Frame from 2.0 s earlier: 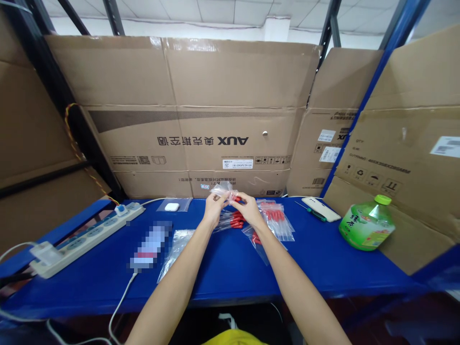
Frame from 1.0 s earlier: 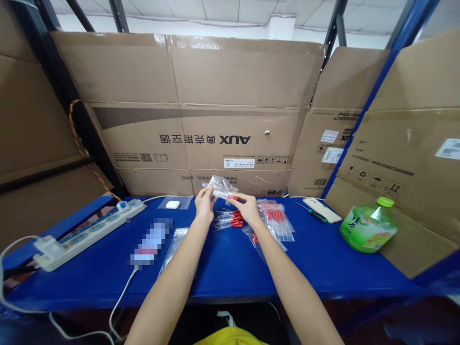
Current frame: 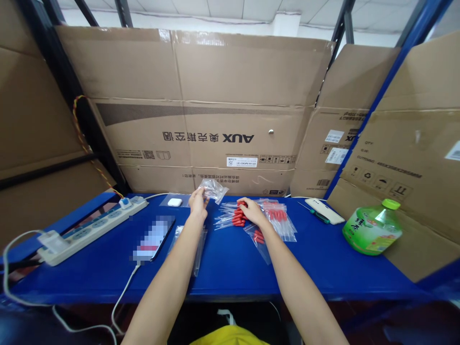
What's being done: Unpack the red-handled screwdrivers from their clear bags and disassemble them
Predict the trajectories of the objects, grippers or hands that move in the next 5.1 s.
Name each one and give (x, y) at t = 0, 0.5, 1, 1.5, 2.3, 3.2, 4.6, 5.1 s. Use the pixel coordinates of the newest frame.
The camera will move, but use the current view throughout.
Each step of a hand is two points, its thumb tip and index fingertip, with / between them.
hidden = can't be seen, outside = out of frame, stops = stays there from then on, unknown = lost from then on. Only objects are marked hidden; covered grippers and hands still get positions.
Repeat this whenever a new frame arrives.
clear zip bag: (213, 190) (216, 190) (226, 183) (226, 184) (226, 210) stops
left hand: (205, 187)/(204, 188) (209, 189)/(207, 189) (220, 185)/(214, 187) (215, 185)/(207, 181) (230, 192)/(229, 198) (235, 195)/(233, 199) stops
right hand: (242, 205)/(236, 202) (244, 202)/(239, 200) (236, 194)/(237, 192) (240, 193)/(243, 187) (236, 196)/(234, 195) (235, 198)/(236, 200) stops

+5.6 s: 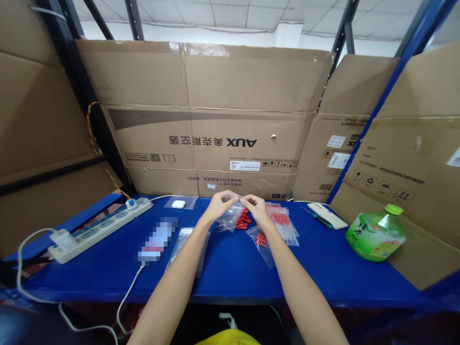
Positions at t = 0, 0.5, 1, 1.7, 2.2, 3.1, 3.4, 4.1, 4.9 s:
clear zip bag: (230, 214) (232, 210) (225, 209) (193, 247) (193, 247) hidden hidden hidden hidden
clear zip bag: hidden hidden hidden (284, 225) (276, 220) (233, 198) (230, 194) (235, 202) (235, 198)
bunch of red-handled screwdrivers: hidden hidden hidden (283, 219) (277, 218) (235, 202) (232, 198) (237, 206) (235, 198)
left hand: (239, 197)/(238, 199) (235, 192)/(234, 197) (222, 186)/(220, 194) (195, 217)/(194, 212) (251, 197)/(251, 200) (235, 188)/(238, 199) (232, 189)/(232, 195) (236, 194)/(235, 205) (231, 190)/(232, 200)
right hand: (241, 200)/(242, 202) (243, 199)/(245, 202) (249, 194)/(248, 204) (260, 191)/(255, 202) (282, 204)/(283, 206) (241, 196)/(241, 192) (234, 202)/(233, 195) (239, 199)/(237, 201) (244, 196)/(245, 200)

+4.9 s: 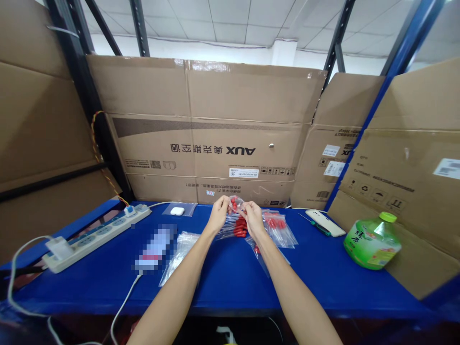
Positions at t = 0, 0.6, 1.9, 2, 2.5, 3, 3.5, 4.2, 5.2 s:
clear zip bag: (234, 205) (236, 213) (228, 197) (228, 197) (225, 200) (223, 199) (228, 197) (211, 196) (224, 194)
bunch of red-handled screwdrivers: (234, 205) (236, 213) (233, 203) (234, 203) (231, 205) (230, 206) (236, 205) (241, 207) (238, 217)
left hand: (231, 198)/(231, 208) (234, 201)/(234, 209) (231, 200)/(228, 198) (232, 200)/(229, 199) (229, 199)/(228, 197) (225, 199)/(225, 202) (229, 198)/(232, 204) (191, 200)/(195, 201) (208, 196)/(209, 200)
right hand: (244, 203)/(244, 208) (242, 213)/(234, 209) (239, 209)/(239, 200) (238, 209)/(238, 200) (236, 211)/(236, 202) (232, 213)/(233, 204) (236, 210)/(238, 202) (245, 209)/(244, 207) (240, 205)/(239, 207)

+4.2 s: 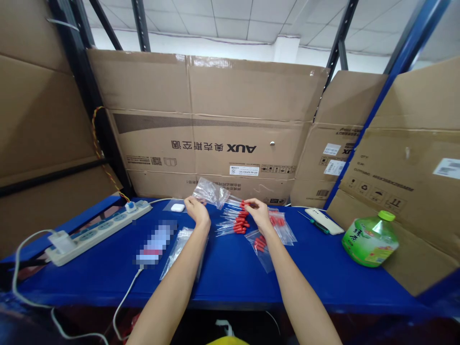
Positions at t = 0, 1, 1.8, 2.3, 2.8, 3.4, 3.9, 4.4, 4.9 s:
clear zip bag: (211, 193) (224, 191) (237, 195) (233, 216) (232, 222) (231, 220) (232, 220) (232, 218) (232, 216)
bunch of red-handled screwdrivers: (241, 204) (238, 214) (238, 214) hidden hidden hidden hidden hidden hidden
left hand: (192, 197)/(195, 197) (208, 192)/(209, 196) (225, 197)/(220, 198) (237, 197)/(236, 200) (240, 202)/(240, 206) (239, 203)/(239, 205) (235, 200)/(236, 203) stops

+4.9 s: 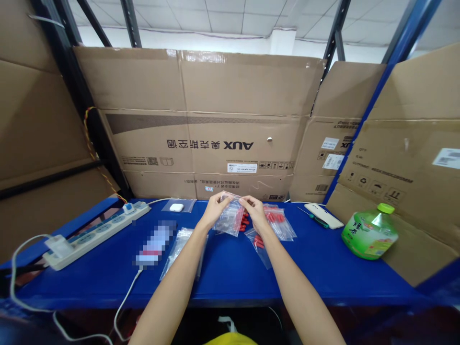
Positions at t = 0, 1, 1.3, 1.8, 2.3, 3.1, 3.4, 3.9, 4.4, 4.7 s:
clear zip bag: (230, 215) (234, 212) (222, 220) (196, 251) (196, 251) (196, 251) hidden hidden hidden hidden
clear zip bag of red screwdrivers: (259, 245) (259, 245) (259, 245) (259, 245) (259, 245) (255, 243) (236, 223) (232, 228) stops
left hand: (234, 197)/(233, 201) (232, 192)/(231, 197) (213, 195)/(211, 197) (189, 226)/(180, 217) (208, 227)/(207, 215) (237, 200)/(237, 203) (230, 196)/(230, 205) (240, 207)/(235, 219) (239, 212)/(238, 222) (241, 214)/(240, 222)
right hand: (240, 201)/(240, 202) (245, 197)/(245, 205) (259, 191)/(249, 202) (259, 192)/(249, 202) (255, 194)/(253, 204) (250, 220)/(251, 220) (244, 209)/(242, 204) (240, 214)/(239, 208) (240, 210)/(242, 211) (241, 210)/(242, 212)

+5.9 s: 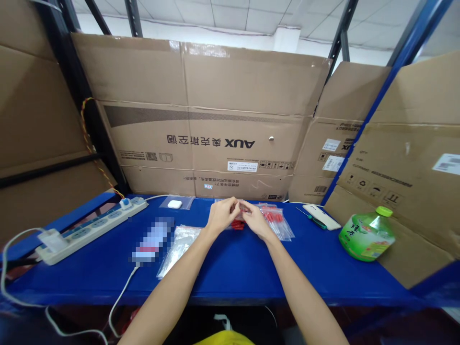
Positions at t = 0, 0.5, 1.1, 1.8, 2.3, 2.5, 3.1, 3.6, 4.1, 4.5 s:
clear zip bag of red screwdrivers: (238, 213) (237, 200) (238, 204) (237, 204) (237, 205) (237, 205) (235, 204) (235, 204) (238, 205) (235, 204)
left hand: (238, 205)/(237, 210) (228, 194)/(229, 197) (232, 197)/(231, 199) (236, 202)/(235, 204) (239, 202)/(236, 204) (235, 199)/(234, 204) (233, 197)/(231, 205) (232, 197)/(231, 202) (238, 202)/(232, 204) (235, 200)/(229, 203)
right hand: (240, 214)/(234, 201) (246, 207)/(243, 193) (246, 207)/(245, 196) (245, 208)/(246, 201) (244, 206)/(247, 204) (244, 206)/(246, 204) (243, 207)/(245, 206) (244, 206)/(244, 202) (245, 204)/(243, 205) (243, 208)/(244, 206)

